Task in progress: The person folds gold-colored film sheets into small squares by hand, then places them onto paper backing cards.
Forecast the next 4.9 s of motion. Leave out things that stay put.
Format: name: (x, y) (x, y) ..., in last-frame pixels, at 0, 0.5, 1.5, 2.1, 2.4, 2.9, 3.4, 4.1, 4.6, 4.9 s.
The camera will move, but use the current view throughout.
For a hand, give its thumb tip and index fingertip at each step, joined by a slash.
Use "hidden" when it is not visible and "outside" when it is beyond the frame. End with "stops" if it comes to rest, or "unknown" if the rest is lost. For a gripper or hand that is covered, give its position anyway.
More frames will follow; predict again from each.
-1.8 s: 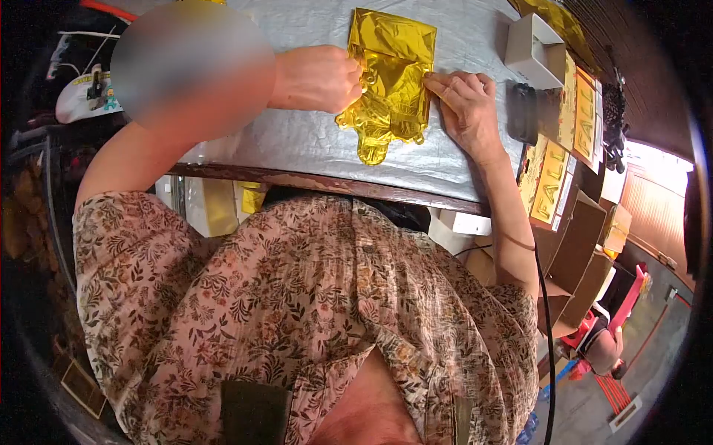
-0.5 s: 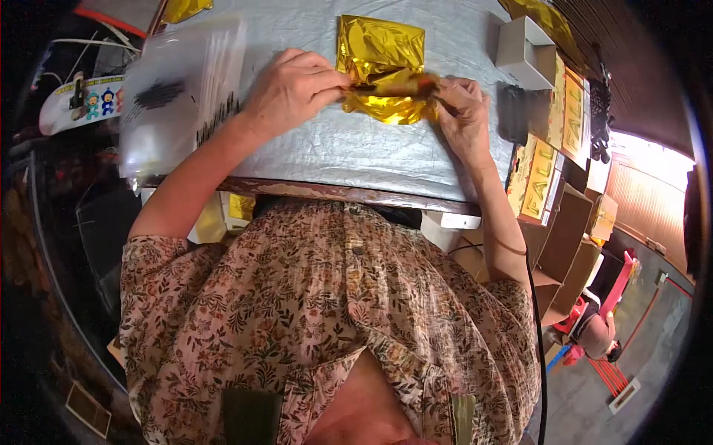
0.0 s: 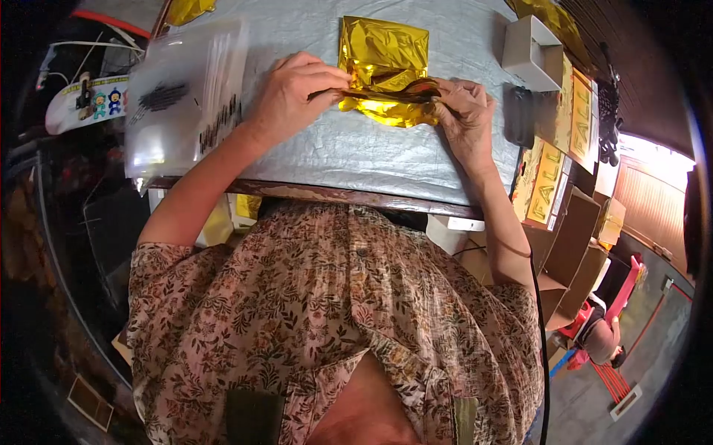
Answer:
left hand: (332, 94)/(341, 83) (346, 91)/(338, 83) (350, 83)/(338, 81) (350, 83)/(329, 88) (350, 83)/(332, 83) (348, 83)/(330, 83) (342, 89)/(321, 92) (359, 74)/(359, 30) (366, 85)/(372, 40) (361, 83)/(374, 38)
right hand: (427, 106)/(428, 92) (426, 105)/(432, 90) (426, 89)/(427, 90) (420, 92)/(425, 95) (418, 96)/(431, 96) (360, 106)/(368, 47) (359, 108)/(376, 52) (359, 108)/(380, 52) (361, 104)/(382, 51) (367, 74)/(392, 36)

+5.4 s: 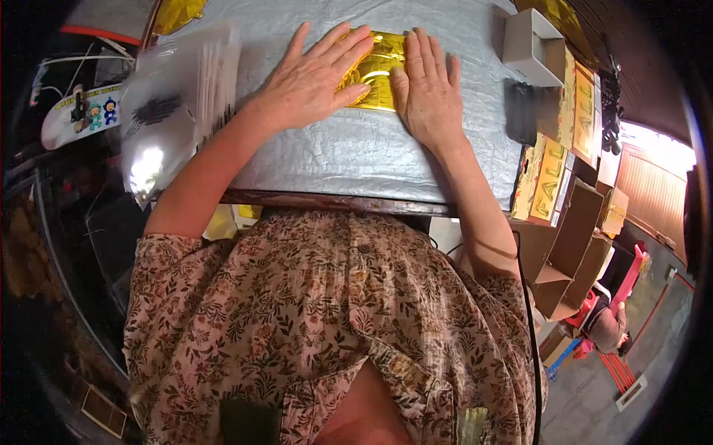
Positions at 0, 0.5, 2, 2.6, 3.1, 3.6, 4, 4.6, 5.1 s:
folded gold foil sheet: (380, 71) (373, 70) (366, 68) (367, 66) stops
left hand: (363, 87)/(367, 41) (362, 85)/(365, 38) (331, 92)/(319, 94) (332, 88)/(317, 99) (329, 87)/(308, 62) (347, 78)/(333, 63) (355, 72)/(345, 63) (346, 67)/(336, 64) (348, 67)/(323, 52)
right hand: (392, 72)/(413, 35) (363, 74)/(380, 29) (369, 73)/(381, 33) (367, 74)/(382, 32) stops

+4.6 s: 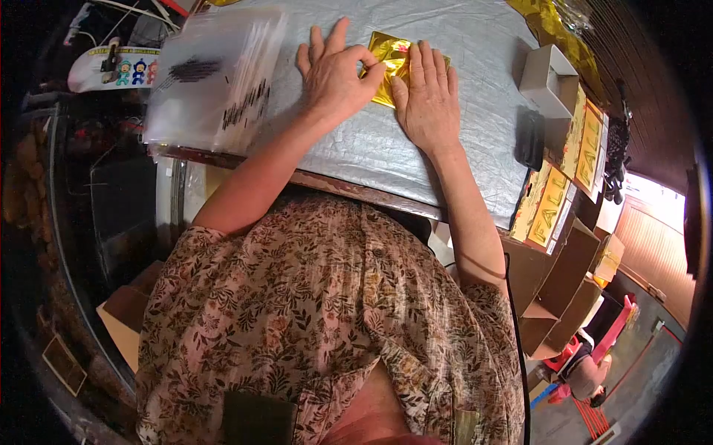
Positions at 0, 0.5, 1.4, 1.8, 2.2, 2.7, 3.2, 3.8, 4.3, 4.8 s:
left hand: (378, 69)/(370, 65) (381, 69)/(361, 52) (383, 75)/(370, 58) (383, 73)/(374, 66) (384, 67)/(377, 62) (381, 70)/(377, 60) (384, 70)/(385, 47) (381, 69)/(399, 45) stops

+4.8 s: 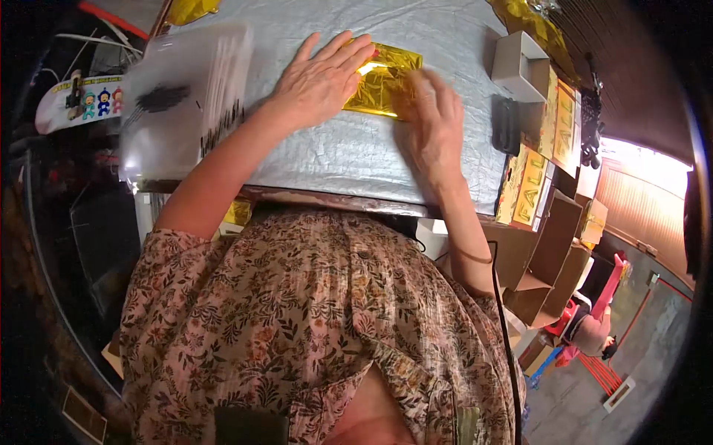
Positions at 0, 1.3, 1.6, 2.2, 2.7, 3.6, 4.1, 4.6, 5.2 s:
folded gold foil sheet: (379, 81) (393, 78) (411, 74) (424, 88) (506, 154) (567, 234) (576, 229) (532, 144) (452, 116)
printed paper backing card: (560, 125) (560, 125) (560, 125) (560, 125) (560, 125) (563, 122) (601, 132) (526, 117) (441, 87)
left hand: (354, 76)/(367, 46) (371, 94)/(376, 89) (339, 24)/(376, 31) (406, 90)/(413, 76) (493, 104)/(502, 119) (555, 156)/(547, 153) (631, 141)/(631, 129) (574, 61)/(574, 64) (418, 117)/(433, 98)
right hand: (414, 103)/(424, 66) (398, 114)/(398, 92) (452, 101)/(443, 109) (462, 109)/(452, 112) (530, 182)/(522, 177) (567, 254)/(568, 244) (578, 250)/(581, 239) (560, 176)/(555, 164) (498, 134)/(488, 142)

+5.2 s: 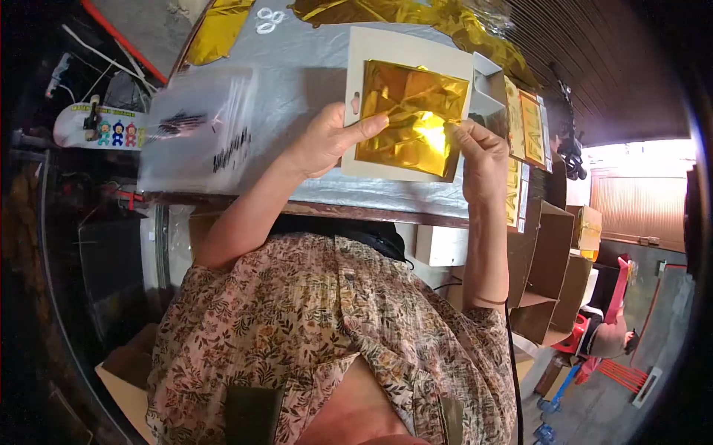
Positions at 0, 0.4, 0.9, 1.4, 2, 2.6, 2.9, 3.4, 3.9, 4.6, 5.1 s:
folded gold foil sheet: (410, 119) (387, 125) (382, 142) (370, 135) (367, 133) (371, 108) (390, 109) (563, 137) (521, 106) (355, 105) (346, 112)
printed paper backing card: (405, 106) (385, 117) (380, 136) (368, 134) (365, 131) (362, 106) (367, 101) (515, 134) (526, 126) (520, 130) (520, 130)
left hand: (382, 120)/(394, 109) (355, 126)/(371, 116) (351, 140)/(362, 133) (342, 135)/(351, 127) (341, 135)/(350, 125) (346, 115)/(353, 105) (367, 118)/(375, 107) (530, 118)/(526, 130) (469, 62)/(460, 103) (341, 82)/(345, 82) (327, 160)/(348, 128)
right hand: (451, 128)/(444, 136) (443, 108)/(445, 95) (432, 110)/(427, 114) (410, 138)/(404, 141) (406, 146)/(398, 145) (414, 114)/(431, 96) (424, 114)/(437, 102) (574, 153)/(576, 149) (531, 138)/(538, 126) (382, 147)/(401, 81) (370, 156)/(373, 116)

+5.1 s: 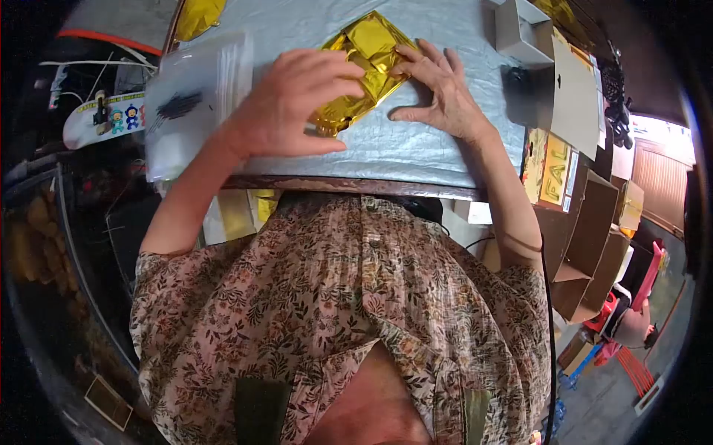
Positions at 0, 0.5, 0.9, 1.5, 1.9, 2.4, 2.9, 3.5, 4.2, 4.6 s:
folded gold foil sheet: (359, 69) (354, 64) (361, 63) (360, 64) (362, 61) (367, 60) (367, 63) (366, 63) (363, 65) (343, 74)
left hand: (337, 132)/(358, 92) (339, 116)/(338, 112) (348, 115)/(343, 106) (344, 120)/(342, 108) (354, 103)/(337, 99) (355, 95)/(336, 92) (351, 96)/(335, 92) (351, 100)/(336, 93) (348, 112)/(350, 99) (302, 124)/(307, 79)
right hand: (395, 118)/(395, 70) (392, 115)/(396, 73) (374, 119)/(378, 102) (375, 119)/(382, 102) (378, 113)/(384, 105) (375, 110)/(383, 104) (384, 116)/(379, 100) (377, 122)/(373, 107) (376, 123)/(377, 111) (382, 122)/(381, 113)

